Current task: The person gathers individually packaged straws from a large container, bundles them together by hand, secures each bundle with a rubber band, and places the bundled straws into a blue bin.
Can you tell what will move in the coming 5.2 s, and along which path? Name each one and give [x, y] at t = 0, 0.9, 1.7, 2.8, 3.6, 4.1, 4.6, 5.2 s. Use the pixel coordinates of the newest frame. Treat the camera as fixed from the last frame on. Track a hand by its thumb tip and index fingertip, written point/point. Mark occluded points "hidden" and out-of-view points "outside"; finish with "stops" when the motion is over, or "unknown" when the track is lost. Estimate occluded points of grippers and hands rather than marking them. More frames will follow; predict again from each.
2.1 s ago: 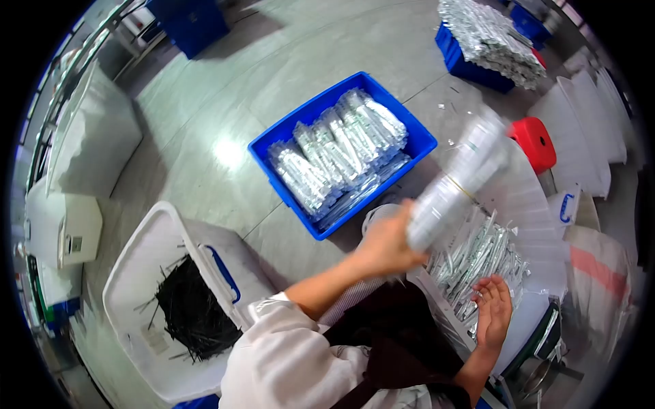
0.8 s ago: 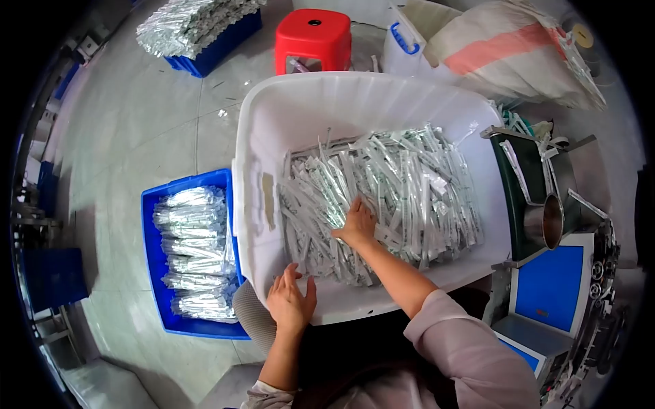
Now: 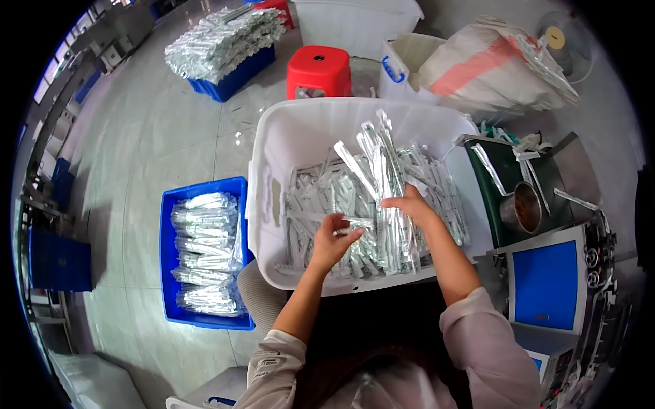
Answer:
bundle of wrapped straws: [390, 194] [371, 294] [396, 301] [385, 290] [405, 305] [409, 305] [409, 312] [390, 322]
yellow rubber band: hidden hidden hidden hidden [524, 210] [493, 231] [422, 230] hidden
left hand: [359, 231]/[343, 218] [362, 283]/[386, 261] [401, 284]/[405, 282] [383, 271]/[397, 240] [399, 301]/[414, 285] [423, 310]/[428, 266] [411, 331]/[428, 303] [417, 311]/[419, 310]
right hand: [383, 205]/[386, 185] [408, 273]/[419, 238] [404, 260]/[412, 242] [425, 163]/[427, 160] [534, 207]/[530, 207] [491, 230]/[494, 226] [427, 232]/[427, 226] [406, 312]/[391, 245]

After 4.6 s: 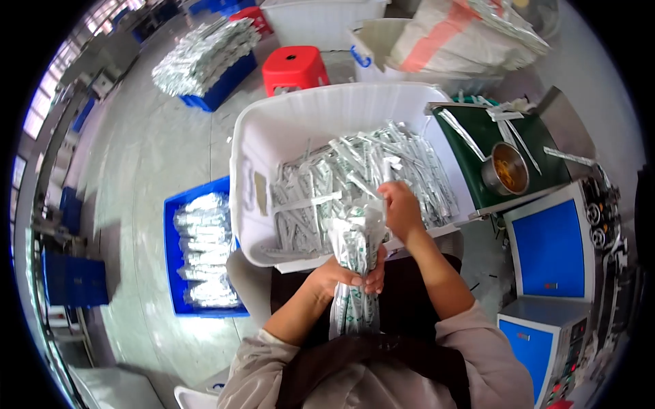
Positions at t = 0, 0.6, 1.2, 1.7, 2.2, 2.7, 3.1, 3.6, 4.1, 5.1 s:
bundle of wrapped straws: [356, 268] [342, 280] [310, 274] [194, 292] hidden hidden hidden hidden hidden hidden
bundle of wrapped straws: hidden hidden hidden hidden hidden [430, 175] [422, 170] [426, 150] [350, 254] [341, 257]
left hand: [357, 287]/[380, 260] [373, 270]/[378, 270] [333, 302]/[344, 287] [184, 294]/[194, 288] [298, 244]/[295, 234] [300, 247]/[299, 246] [299, 250]/[298, 249] [301, 249]/[298, 244] [341, 224]/[368, 214] [341, 248]/[350, 239]
right hand: [386, 195]/[385, 190] [331, 258]/[323, 200] [301, 270]/[293, 254] [360, 215]/[361, 204] [430, 173]/[448, 181] [423, 180]/[432, 179] [418, 180]/[431, 169] [435, 166]/[442, 157] [352, 281]/[343, 275] [338, 246]/[348, 227]

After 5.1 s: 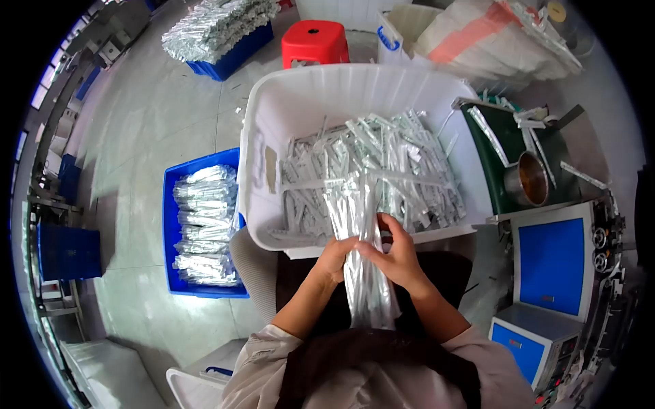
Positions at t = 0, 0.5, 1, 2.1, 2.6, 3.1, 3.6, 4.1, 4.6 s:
bundle of wrapped straws: [361, 251] [326, 253] [364, 250] [397, 264] [398, 266] [365, 255] [327, 270] [360, 305] [325, 261]
yellow rubber band: hidden hidden hidden hidden [530, 175] [393, 222] hidden hidden hidden
left hand: [362, 241]/[370, 230] [323, 234]/[330, 217] [367, 251]/[390, 238] [410, 268]/[415, 241] [411, 265]/[412, 246] [386, 259]/[380, 223] [330, 287]/[357, 260] [384, 317]/[409, 289] [357, 314]/[350, 279]
right hand: [362, 239]/[372, 219] [396, 158]/[389, 164] [353, 197]/[349, 183] [526, 182]/[523, 179] [533, 176]/[531, 175] [395, 226]/[392, 209] [393, 246]/[392, 248] [367, 295]/[345, 253] [321, 281]/[300, 263]

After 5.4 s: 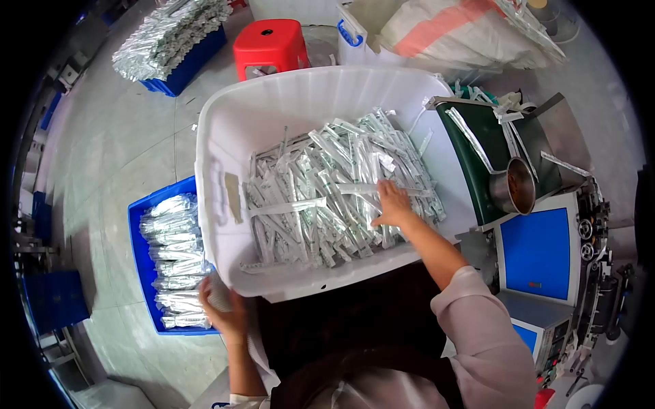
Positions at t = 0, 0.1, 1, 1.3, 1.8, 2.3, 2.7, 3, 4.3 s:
bundle of wrapped straws: hidden hidden hidden [400, 151] [395, 155] [398, 146] [428, 163] [362, 244] [349, 277]
left hand: [229, 288]/[205, 280] [264, 275]/[244, 260] [271, 269]/[273, 266] [275, 267]/[277, 262] [272, 270]/[274, 265] [272, 271]/[272, 269] [316, 250]/[304, 240] [352, 224]/[365, 217] [342, 294]/[376, 276]
right hand: [376, 218]/[381, 181] [379, 215]/[380, 188] [386, 165]/[408, 159] [385, 165]/[401, 160] [387, 173]/[400, 161] [400, 159]/[404, 149] [422, 173]/[422, 162] [370, 274]/[361, 256] [314, 143]/[307, 123]

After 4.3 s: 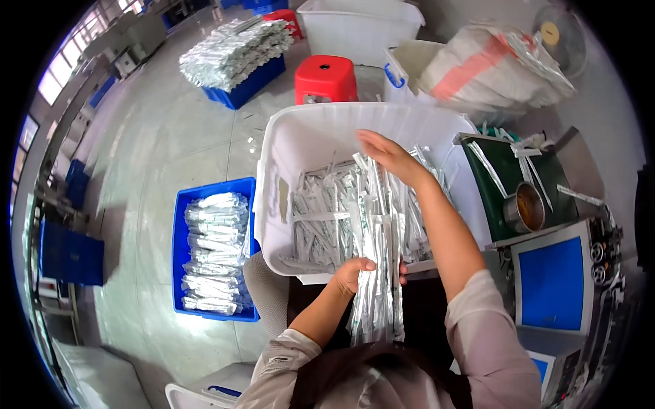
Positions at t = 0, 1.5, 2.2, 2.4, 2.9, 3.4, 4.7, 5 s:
bundle of wrapped straws: [378, 256] [351, 272] [374, 277] [373, 277] [406, 297] [414, 292] [399, 284] [405, 289]
yellow rubber band: hidden hidden hidden hidden hidden hidden [420, 267] [420, 222]
left hand: [370, 267]/[400, 261] [340, 249]/[348, 247] [376, 321]/[405, 281] [371, 272]/[398, 260] [414, 285]/[433, 290] [420, 299]/[430, 281] [411, 288]/[414, 263] [409, 308]/[422, 278]
right hand: [364, 145]/[359, 136] [384, 269]/[387, 271] [368, 315]/[355, 297] [378, 310]/[372, 295] [414, 267]/[410, 243] [476, 208]/[471, 200] [422, 272]/[424, 259] [428, 231]/[424, 219]

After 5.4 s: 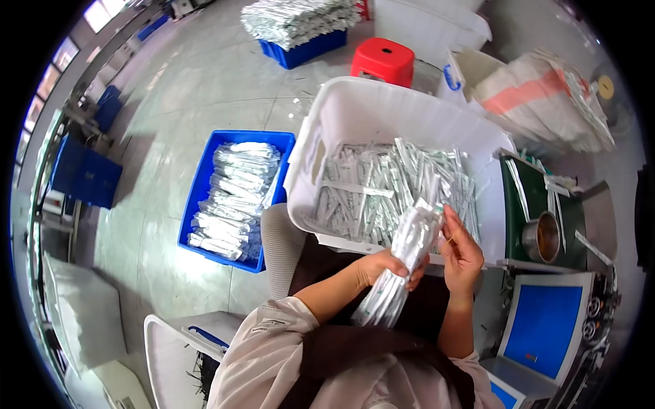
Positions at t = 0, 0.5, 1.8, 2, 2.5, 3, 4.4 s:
bundle of wrapped straws: [401, 264] [403, 295] [248, 202] hidden hidden hidden hidden
bundle of wrapped straws: hidden hidden hidden hidden hidden [458, 203] [434, 176]
left hand: [403, 274]/[424, 264] [421, 307]/[447, 284] [249, 228]/[234, 212] [246, 221]/[242, 216] [341, 213]/[337, 193] [340, 216]/[339, 204] [459, 209]/[443, 150]
right hand: [444, 239]/[449, 215] [429, 273]/[421, 260] [401, 236]/[403, 226] [435, 224]/[441, 217] [457, 210]/[475, 217] [455, 199]/[464, 196] [455, 185]/[472, 169]

